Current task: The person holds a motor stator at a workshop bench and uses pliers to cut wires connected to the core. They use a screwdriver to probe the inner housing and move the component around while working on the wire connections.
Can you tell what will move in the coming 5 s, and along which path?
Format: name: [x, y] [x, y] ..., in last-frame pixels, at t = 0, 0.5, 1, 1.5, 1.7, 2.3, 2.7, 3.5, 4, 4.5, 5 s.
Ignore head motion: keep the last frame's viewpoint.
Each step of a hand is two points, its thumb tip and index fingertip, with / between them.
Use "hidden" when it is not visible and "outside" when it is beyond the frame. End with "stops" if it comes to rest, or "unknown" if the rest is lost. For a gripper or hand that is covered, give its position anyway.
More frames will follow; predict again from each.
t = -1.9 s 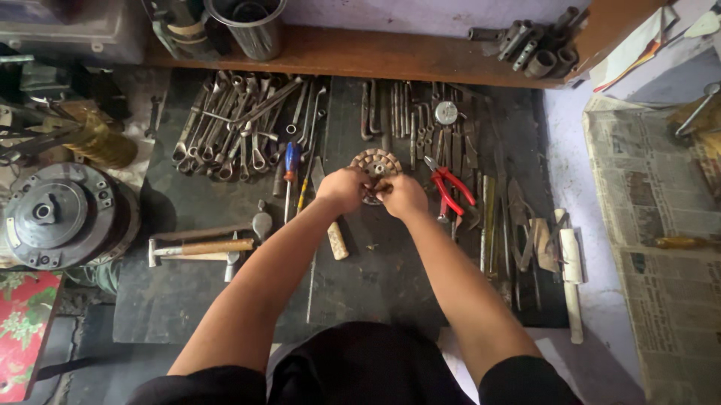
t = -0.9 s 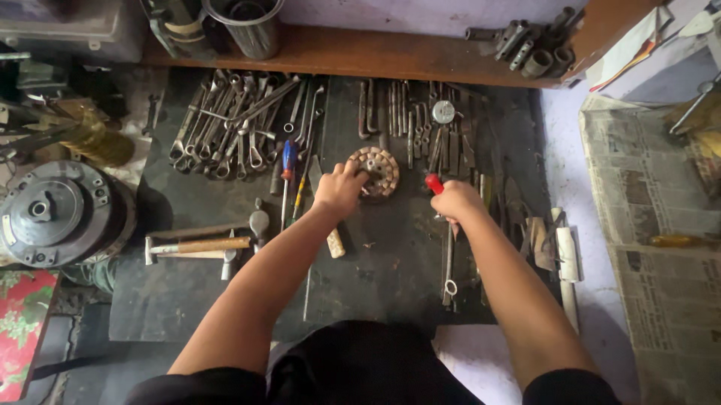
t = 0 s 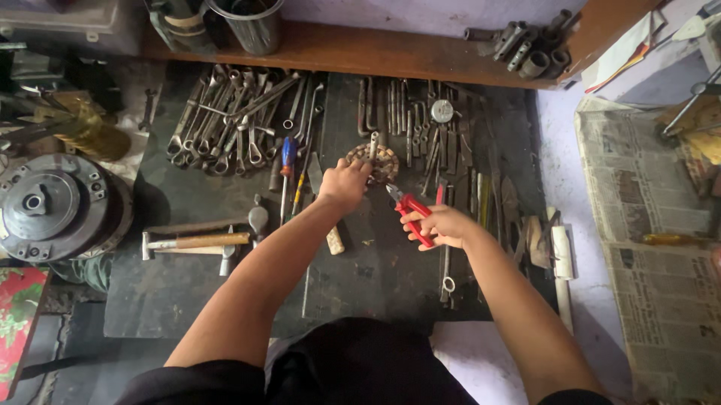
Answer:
red-handled pliers: [411, 210] [414, 208] [419, 203] [422, 202] [424, 199] [422, 199] [422, 198] [422, 196] [422, 205] [423, 198] [422, 198]
left hand: [365, 189]/[364, 173] [371, 197]/[365, 154] [370, 207]/[370, 151] [373, 207]/[367, 160] [372, 208]/[368, 159] [372, 207]/[363, 164] stops
right hand: [425, 232]/[404, 220] [427, 228]/[408, 217] [433, 226]/[414, 215] [432, 220]/[428, 204] [420, 217]/[430, 213] [417, 217]/[437, 214] [430, 213]/[434, 197] [420, 212]/[435, 198] [425, 222]/[426, 219] [436, 222]/[425, 197] [438, 222]/[420, 209]

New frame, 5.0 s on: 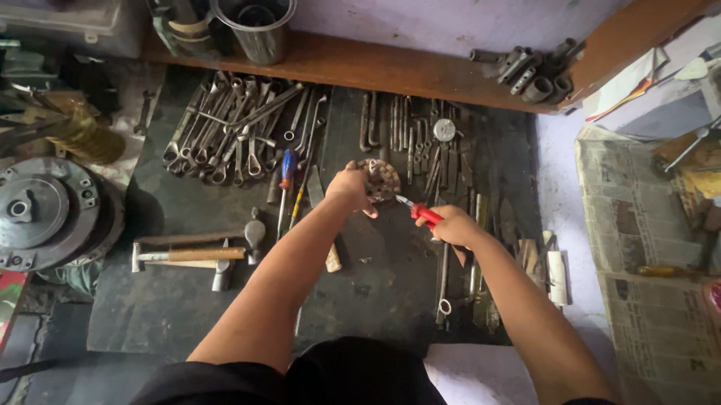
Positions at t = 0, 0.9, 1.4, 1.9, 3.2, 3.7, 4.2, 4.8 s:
right hand: [438, 237]/[420, 223] [432, 221]/[424, 221] [438, 234]/[418, 224] [425, 234]/[426, 217] [423, 235]/[421, 223] [424, 234]/[423, 229] [416, 231]/[430, 236] [421, 230]/[436, 214]

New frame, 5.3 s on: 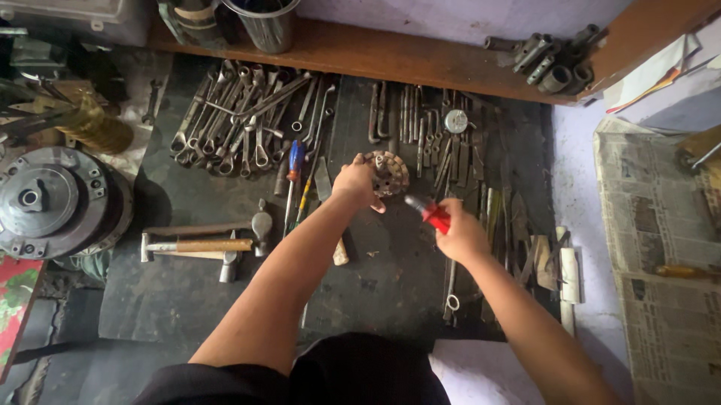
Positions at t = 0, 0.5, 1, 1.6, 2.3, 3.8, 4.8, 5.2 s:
left hand: [378, 214]/[373, 165] [378, 214]/[371, 167] [378, 214]/[373, 166] [378, 214]/[374, 167] [380, 215]/[372, 170] [379, 215]/[369, 179] stops
right hand: [440, 230]/[444, 208] [451, 228]/[430, 215] [452, 226]/[431, 214] [443, 225]/[426, 216] [425, 225]/[440, 220] [449, 224]/[434, 219] [438, 222]/[431, 220] [443, 222]/[431, 216]

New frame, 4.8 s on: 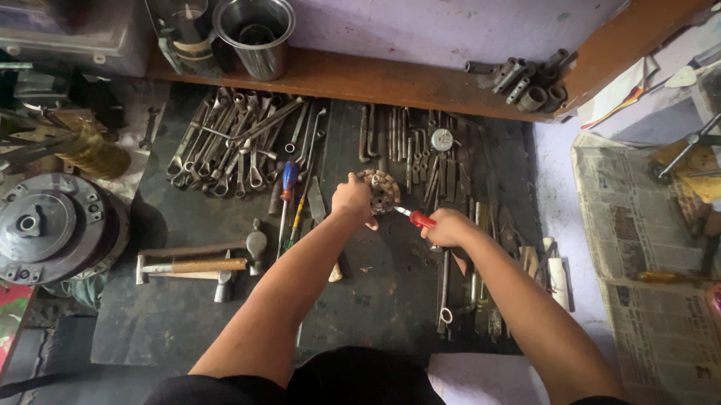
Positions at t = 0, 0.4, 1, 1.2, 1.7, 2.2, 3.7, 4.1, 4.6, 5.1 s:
red-handled pliers: [421, 219] [422, 218] [422, 218] [423, 219] [420, 224] [425, 236] [448, 241] [448, 241] [419, 237] [426, 226]
left hand: [373, 231]/[363, 194] [375, 230]/[364, 194] [375, 229]/[360, 190] [375, 228]/[361, 187] [372, 229]/[359, 189] [368, 231]/[364, 189] [358, 228]/[387, 184] [357, 229]/[385, 184] [369, 229]/[364, 183] [370, 229]/[365, 183]
right hand: [430, 235]/[423, 234] [435, 235]/[422, 229] [419, 241]/[433, 228] [416, 243]/[434, 237] [418, 243]/[432, 224] [424, 243]/[434, 224] [387, 224]/[393, 219] [389, 226]/[392, 216] [427, 250]/[421, 220] [427, 226]/[430, 220]

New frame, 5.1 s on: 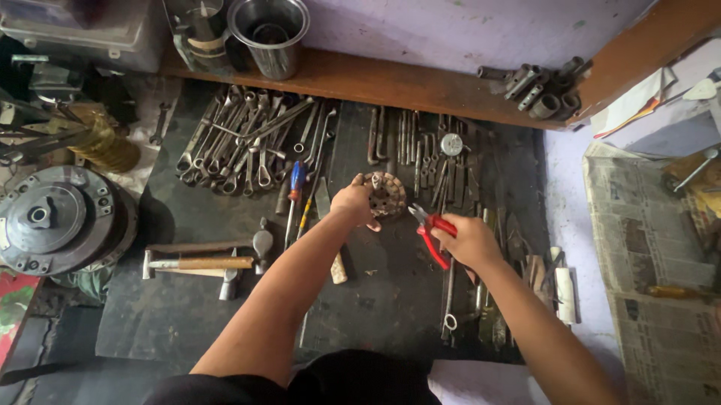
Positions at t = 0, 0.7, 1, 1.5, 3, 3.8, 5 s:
red-handled pliers: [433, 231] [417, 219] [421, 235] [422, 235] [424, 225] [424, 233] [429, 223]
right hand: [434, 231]/[437, 225] [415, 229]/[425, 226] [416, 241]/[425, 233] [416, 241]/[426, 234] [433, 248]/[435, 239] [428, 250]/[431, 235] [423, 243]/[445, 227]

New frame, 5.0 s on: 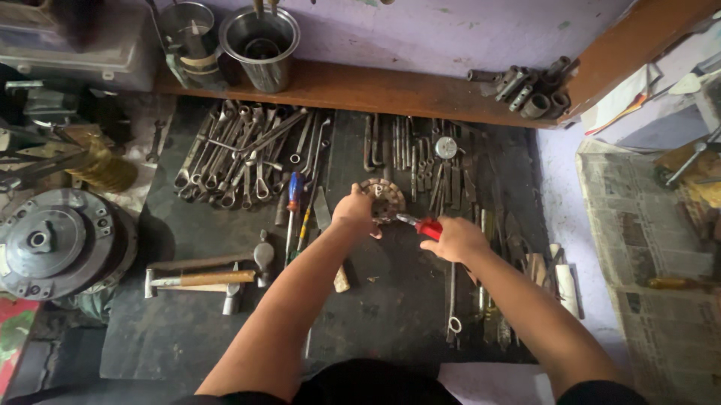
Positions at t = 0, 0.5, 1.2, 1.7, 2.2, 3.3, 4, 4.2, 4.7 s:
red-handled pliers: [427, 227] [428, 229] [409, 260] [409, 260] [409, 260] [409, 260] [409, 260] [411, 256] [419, 250]
left hand: [376, 240]/[373, 196] [376, 241]/[368, 202] [380, 235]/[369, 192] [372, 215]/[362, 180] [377, 230]/[357, 178] [377, 239]/[355, 179] [378, 239]/[355, 179] [370, 235]/[359, 174] [380, 245]/[380, 177]
right hand: [422, 247]/[443, 230] [433, 238]/[440, 227] [393, 227]/[404, 211] [397, 222]/[408, 214] [393, 222]/[406, 207] [394, 223]/[403, 212] [395, 222]/[405, 208] [409, 248]/[412, 221] [431, 257]/[433, 249]

